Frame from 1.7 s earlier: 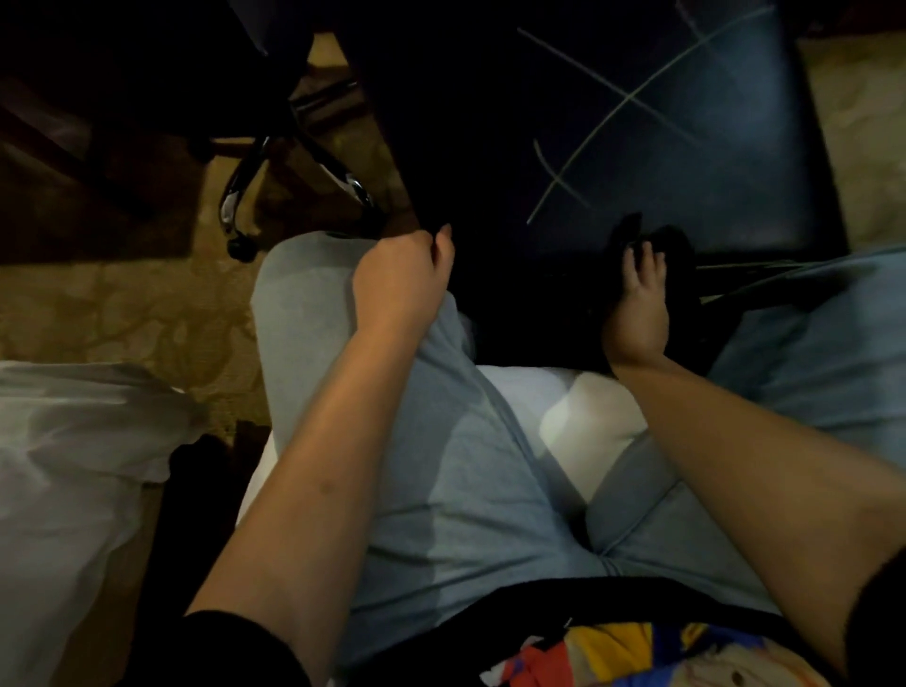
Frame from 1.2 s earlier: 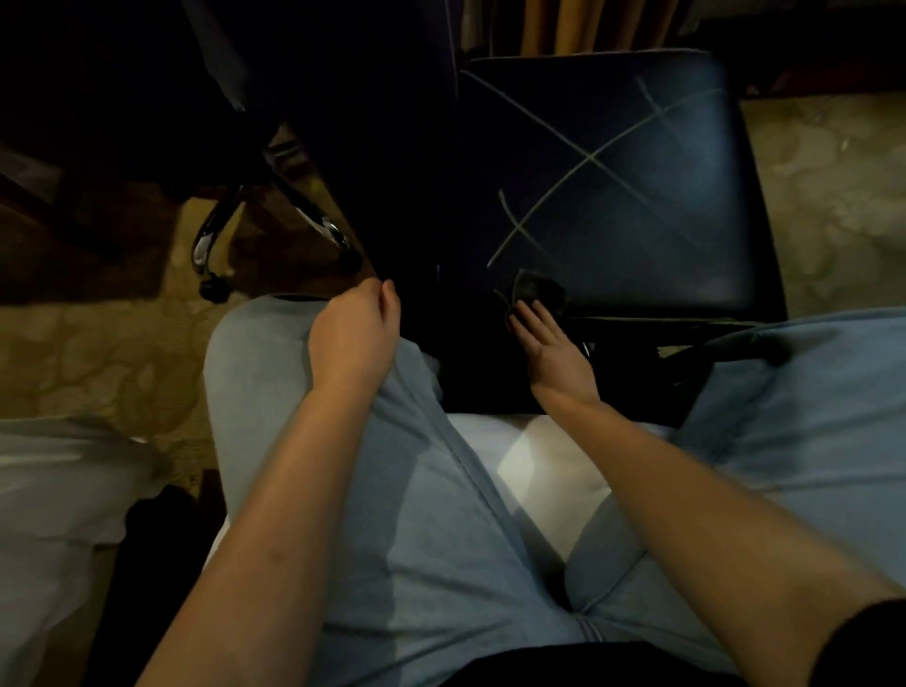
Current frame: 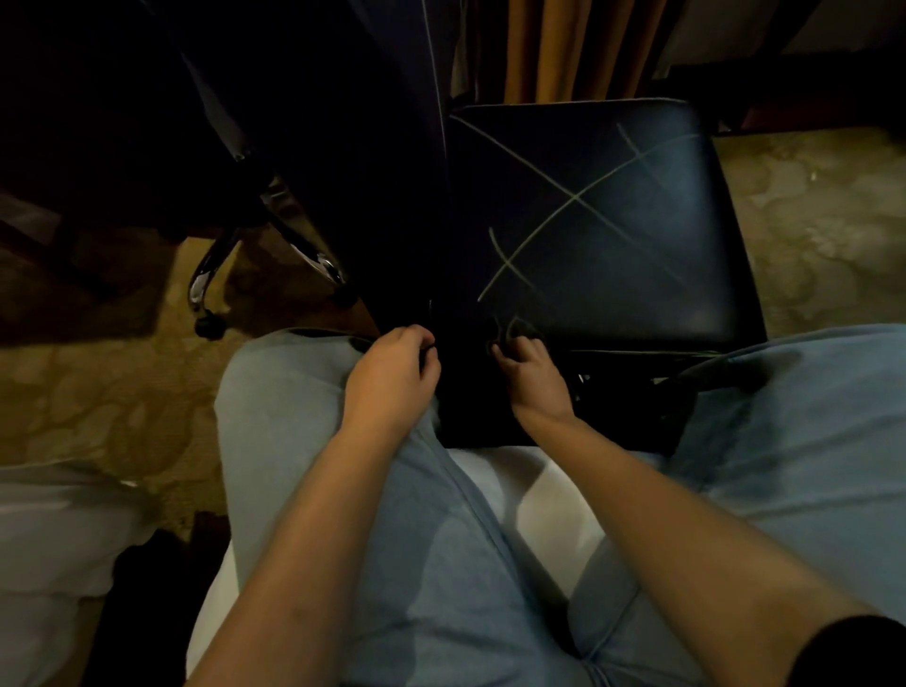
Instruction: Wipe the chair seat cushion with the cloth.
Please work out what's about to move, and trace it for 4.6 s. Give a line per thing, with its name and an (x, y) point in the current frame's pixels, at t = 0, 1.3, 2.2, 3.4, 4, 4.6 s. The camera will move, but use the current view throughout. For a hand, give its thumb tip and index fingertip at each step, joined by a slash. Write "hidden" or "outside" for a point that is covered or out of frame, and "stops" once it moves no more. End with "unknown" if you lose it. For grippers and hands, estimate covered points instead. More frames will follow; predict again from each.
black cloth: (515, 333) (580, 318) (558, 341) (788, 223) (749, 321) (674, 383)
black leather swivel chair: (555, 221) (555, 221) (555, 221) (591, 169) (579, 185) (574, 187)
left hand: (432, 344)/(429, 330) (500, 373)/(496, 336) (531, 362)/(541, 352) (732, 228)/(742, 204) (651, 286)/(654, 261) (580, 344)/(587, 320)
right hand: (496, 362)/(497, 343) (592, 335)/(587, 298) (586, 344)/(579, 328) (786, 229)/(809, 216) (741, 334)/(758, 329) (657, 391)/(668, 391)

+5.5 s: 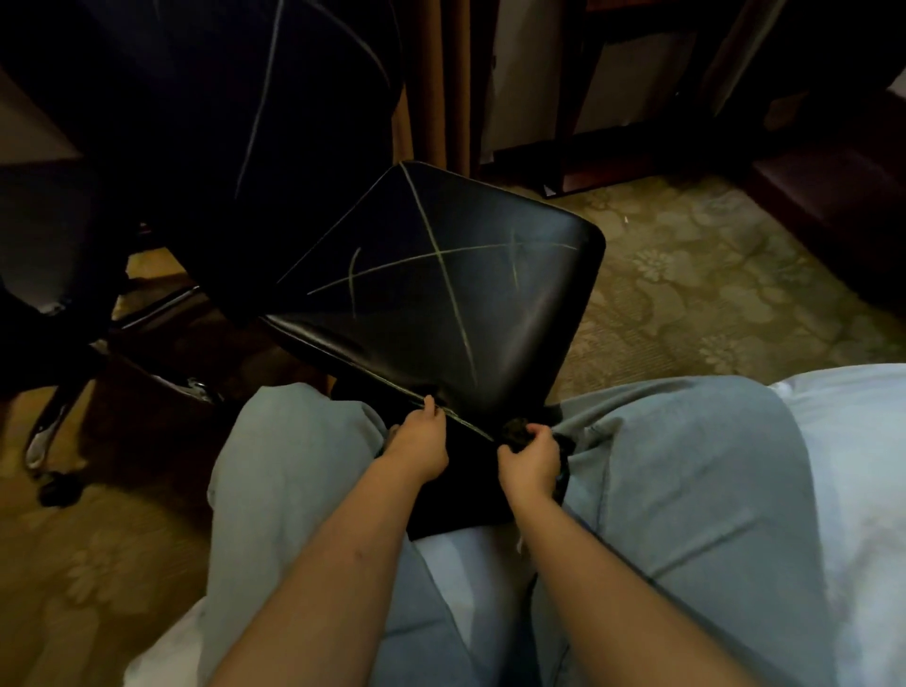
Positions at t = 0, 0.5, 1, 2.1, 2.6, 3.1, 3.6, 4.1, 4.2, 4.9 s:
black cloth: (524, 436) (527, 426) (515, 421) (491, 419) (533, 411) (538, 406) (485, 416) (489, 414) (486, 415) (494, 405)
left hand: (431, 441)/(437, 400) (449, 433)/(464, 400) (455, 427)/(457, 394) (453, 429)/(453, 398) (450, 432)/(457, 406) (446, 435)/(461, 404) (449, 435)/(459, 400) (454, 435)/(468, 400) stops
right hand: (507, 444)/(525, 426) (521, 430)/(532, 418) (510, 426)/(518, 412) (492, 425)/(489, 404) (524, 412)/(533, 397) (532, 408)/(540, 393) (490, 424)/(483, 401) (492, 422)/(486, 397) (490, 425)/(481, 401) (500, 411)/(493, 383)

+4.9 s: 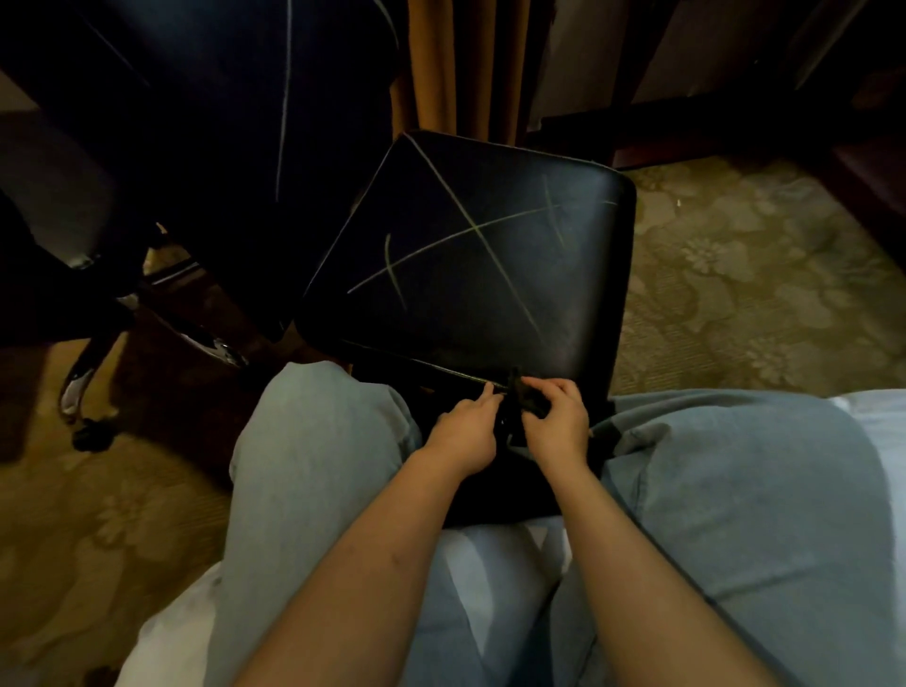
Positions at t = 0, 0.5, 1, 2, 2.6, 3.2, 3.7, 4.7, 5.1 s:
black cloth: (524, 401) (535, 398) (571, 392) (546, 394) (536, 389) (532, 387) (572, 370) (428, 355) (565, 346)
left hand: (483, 429)/(501, 390) (487, 429)/(504, 391) (489, 431)/(511, 394) (494, 431)/(515, 395) (499, 422)/(516, 390) (493, 420)/(506, 386) (486, 421)/(508, 384) (380, 389)/(380, 352) (382, 385)/(382, 351)
right hand: (531, 408)/(526, 377) (539, 407)/(537, 376) (570, 405)/(579, 379) (548, 402)/(551, 375) (540, 401)/(542, 372) (535, 396)/(533, 367) (565, 384)/(583, 360) (420, 374)/(419, 349) (567, 365)/(574, 340)

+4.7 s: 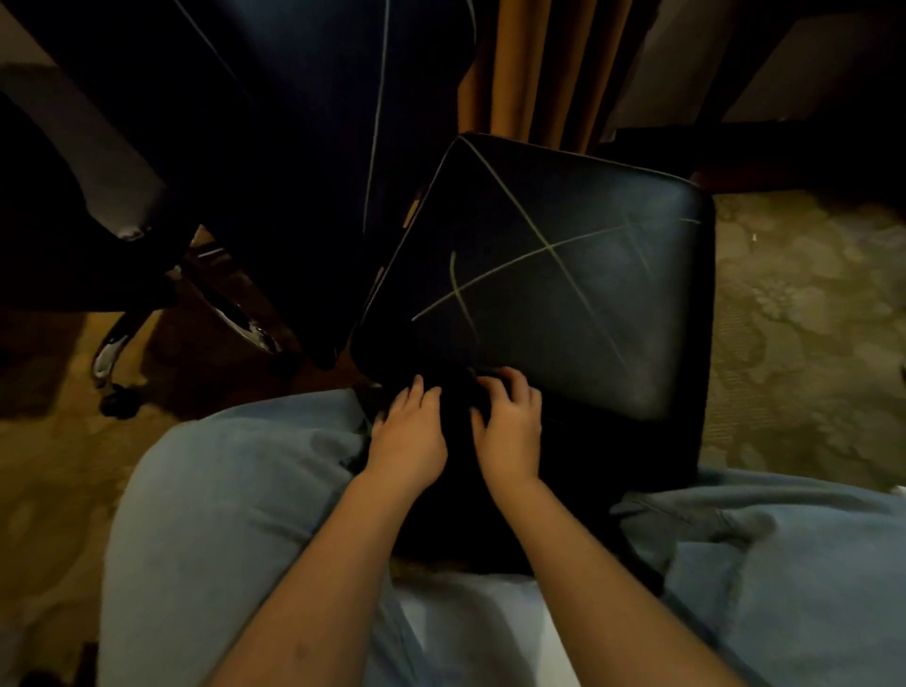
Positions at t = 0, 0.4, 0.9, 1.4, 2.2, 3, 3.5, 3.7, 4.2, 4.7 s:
black cloth: (486, 388) (642, 399) (557, 364) (545, 369) (542, 369) (598, 382) (581, 407) (610, 383) (462, 464) (452, 431)
black leather swivel chair: (524, 276) (522, 276) (523, 274) (524, 273) (543, 261) (531, 277) (538, 272) (535, 274) stops
left hand: (430, 420)/(433, 376) (431, 415)/(435, 374) (427, 406)/(432, 367) (442, 404)/(436, 357) (459, 359)/(438, 319) (410, 370)/(395, 326) (459, 406)/(436, 354) (458, 418)/(428, 354) (412, 405)/(419, 352) (411, 396)/(415, 364)
right hand: (474, 408)/(477, 380) (642, 421)/(653, 394) (552, 382)/(539, 357) (534, 403)/(517, 370) (533, 402)/(516, 373) (588, 413)/(568, 385) (588, 423)/(562, 401) (618, 400)/(607, 376) (467, 496)/(442, 475) (440, 478)/(432, 461)

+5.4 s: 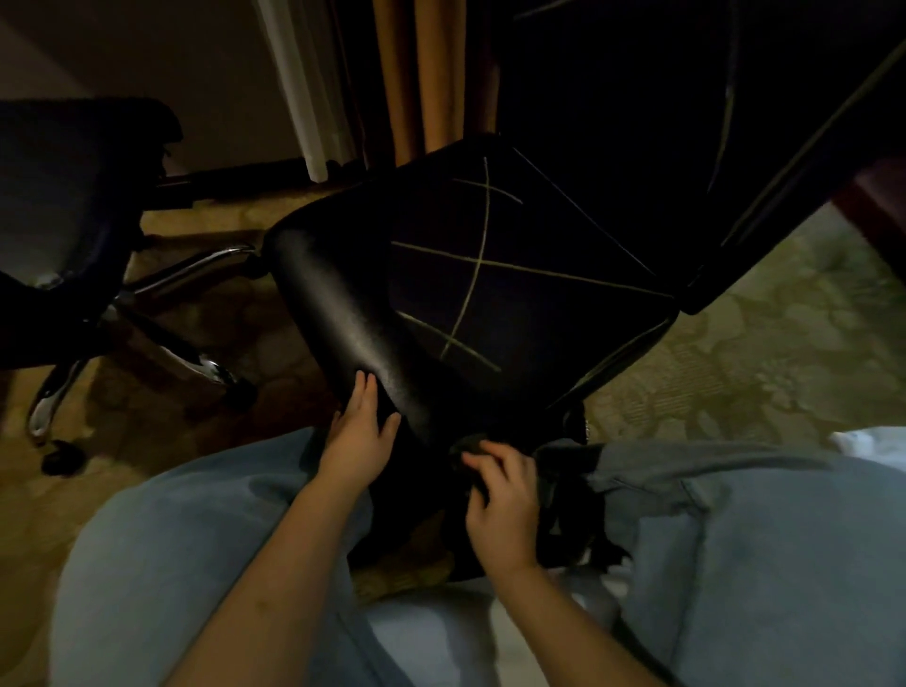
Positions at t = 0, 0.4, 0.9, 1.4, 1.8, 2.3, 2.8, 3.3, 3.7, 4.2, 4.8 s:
black cloth: (474, 455) (509, 420) (435, 469) (596, 367) (514, 410) (678, 343) (656, 314) (469, 354) (587, 289) (538, 276) (426, 297)
left hand: (394, 412)/(368, 372) (383, 405)/(359, 366) (372, 412)/(369, 373) (445, 406)/(422, 361) (481, 391)/(465, 356) (473, 389)/(459, 353) (444, 375)/(431, 339) (384, 366)/(372, 336) (386, 365)/(373, 334) (372, 361)/(356, 332) (348, 347)/(343, 336)
right hand: (479, 490)/(465, 460) (516, 440)/(499, 413) (429, 495)/(409, 479) (601, 383)/(592, 359) (522, 434)/(507, 406) (681, 346)/(684, 326) (657, 324)/(650, 304) (482, 376)/(451, 365) (592, 305)/(582, 284) (547, 294)/(530, 271) (460, 316)/(428, 296)

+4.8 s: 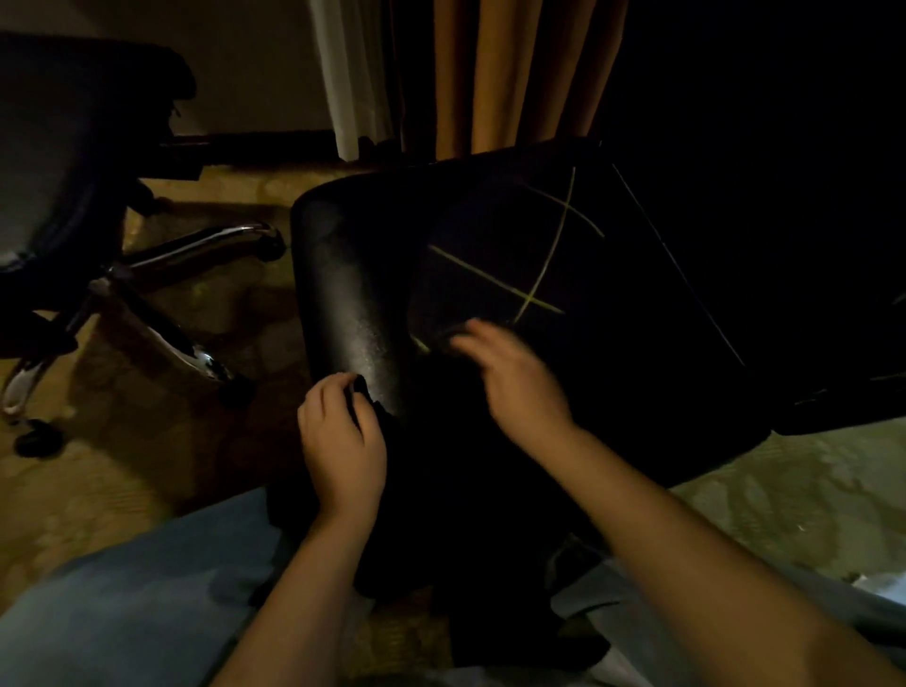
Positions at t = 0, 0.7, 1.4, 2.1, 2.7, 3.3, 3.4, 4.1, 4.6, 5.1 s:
black cloth: (459, 340) (466, 290) (525, 246) (552, 200) (454, 207) (380, 181) (384, 179) (396, 172) (404, 168) (354, 189)
black leather swivel chair: (528, 323) (528, 329) (530, 324) (530, 323) (529, 319) (525, 309) stops
left hand: (355, 397)/(351, 378) (362, 347)/(344, 322) (382, 336)/(371, 296) (381, 342)/(367, 301) stops
right hand: (498, 369)/(462, 338) (496, 319)/(463, 287) (550, 273)/(520, 243) (572, 229)/(550, 193) (489, 232)/(451, 203) (395, 206)/(358, 184) (408, 203)/(367, 182) (435, 166)/(411, 153) (411, 168)/(395, 158) (366, 204)/(338, 189)

